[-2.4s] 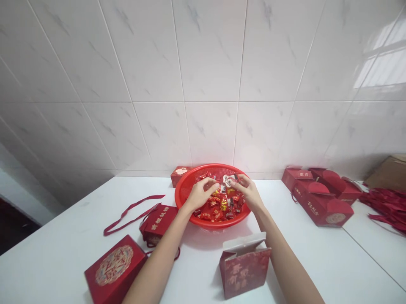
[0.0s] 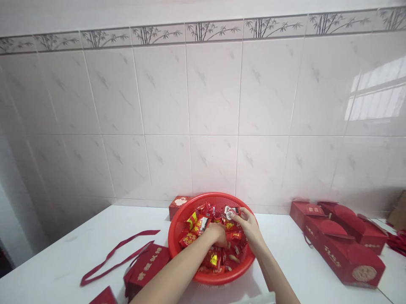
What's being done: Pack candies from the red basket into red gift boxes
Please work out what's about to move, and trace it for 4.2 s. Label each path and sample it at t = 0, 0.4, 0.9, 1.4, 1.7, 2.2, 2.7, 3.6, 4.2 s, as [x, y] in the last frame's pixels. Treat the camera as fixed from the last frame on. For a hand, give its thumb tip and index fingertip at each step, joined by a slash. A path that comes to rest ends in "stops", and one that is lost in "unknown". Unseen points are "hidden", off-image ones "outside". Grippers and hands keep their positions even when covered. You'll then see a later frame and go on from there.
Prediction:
right hand: [230, 213]/[233, 212] [232, 211]/[235, 211] [237, 208]/[236, 207] [235, 209]/[236, 208] [233, 210]/[236, 210] [233, 209]/[235, 205] stops

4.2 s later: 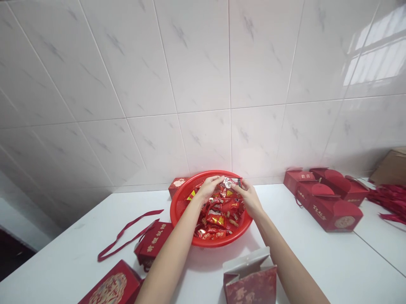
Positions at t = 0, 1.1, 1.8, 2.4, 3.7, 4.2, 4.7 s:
left hand: [229, 177]/[226, 183] [229, 178]/[227, 183] [230, 178]/[226, 184] [226, 180]/[226, 184] [220, 186]/[225, 187] [217, 195]/[223, 193] [224, 213]/[225, 194]

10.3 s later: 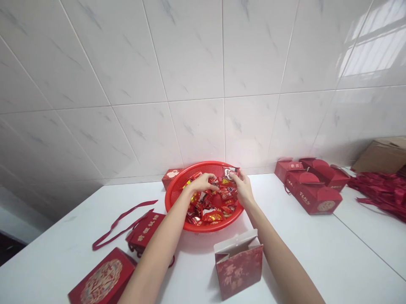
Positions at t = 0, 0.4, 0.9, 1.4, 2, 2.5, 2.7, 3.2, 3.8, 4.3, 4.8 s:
red floral gift box: [239, 264] [239, 264] [239, 264] [239, 264] [239, 264] [239, 264] [239, 264] [241, 268] [234, 240] stops
bunch of red, white and dark wrapped candies: [230, 174] [231, 173] [230, 175] [231, 173] [231, 174] [226, 174] [224, 174] [255, 173] [241, 208] [235, 207] [236, 226]
left hand: [219, 191]/[215, 185] [222, 177]/[215, 175] [222, 171]/[221, 172] [220, 173]/[220, 165] [216, 167]/[215, 161] [218, 176]/[214, 164] [218, 178]/[215, 168] [235, 253]/[237, 261] [233, 250]/[240, 229] [231, 250]/[238, 227] [232, 248]/[241, 227]
right hand: [230, 172]/[230, 170] [230, 171]/[231, 170] [228, 172]/[227, 169] [229, 171]/[230, 169] [226, 176]/[231, 170] [225, 174]/[226, 169] [223, 176]/[227, 170] [257, 176]/[255, 160] [241, 215]/[232, 201] [229, 216]/[228, 202] [236, 222]/[235, 213]

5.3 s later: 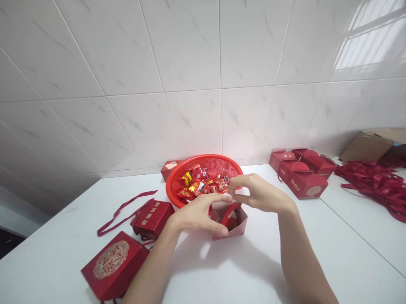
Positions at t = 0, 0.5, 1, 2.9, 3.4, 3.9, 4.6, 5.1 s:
red floral gift box: [229, 221] [228, 219] [213, 211] hidden [342, 183] stops
red gift box with round emblem and cord handles: [114, 265] [114, 265] [114, 265] [114, 265] [128, 266] [199, 265] [214, 259] [209, 254]
left hand: [227, 235]/[232, 200] [220, 204]/[228, 203] [196, 186]/[190, 162] [127, 223]/[135, 210] [123, 294]/[143, 233] [194, 228]/[200, 223] [206, 225]/[208, 211] [207, 226]/[207, 227]
right hand: [237, 196]/[234, 201] [237, 201]/[232, 175] [219, 182]/[217, 179] unknown

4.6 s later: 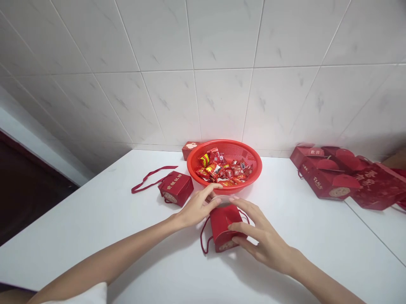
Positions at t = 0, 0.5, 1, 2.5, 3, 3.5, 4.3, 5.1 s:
red gift box with round emblem and cord handles: [227, 227] [222, 223] [222, 222] [232, 217] stops
left hand: [221, 199]/[224, 189] [222, 201]/[221, 202] [221, 198]/[222, 204] [213, 215]/[218, 191] [219, 189]/[223, 178] unknown
right hand: [236, 233]/[229, 230] [229, 241]/[230, 246] [232, 235]/[229, 233] [251, 204]/[248, 180] [235, 152]/[235, 153] [233, 156]/[232, 156] [231, 156]/[231, 154] [231, 154]/[235, 159]

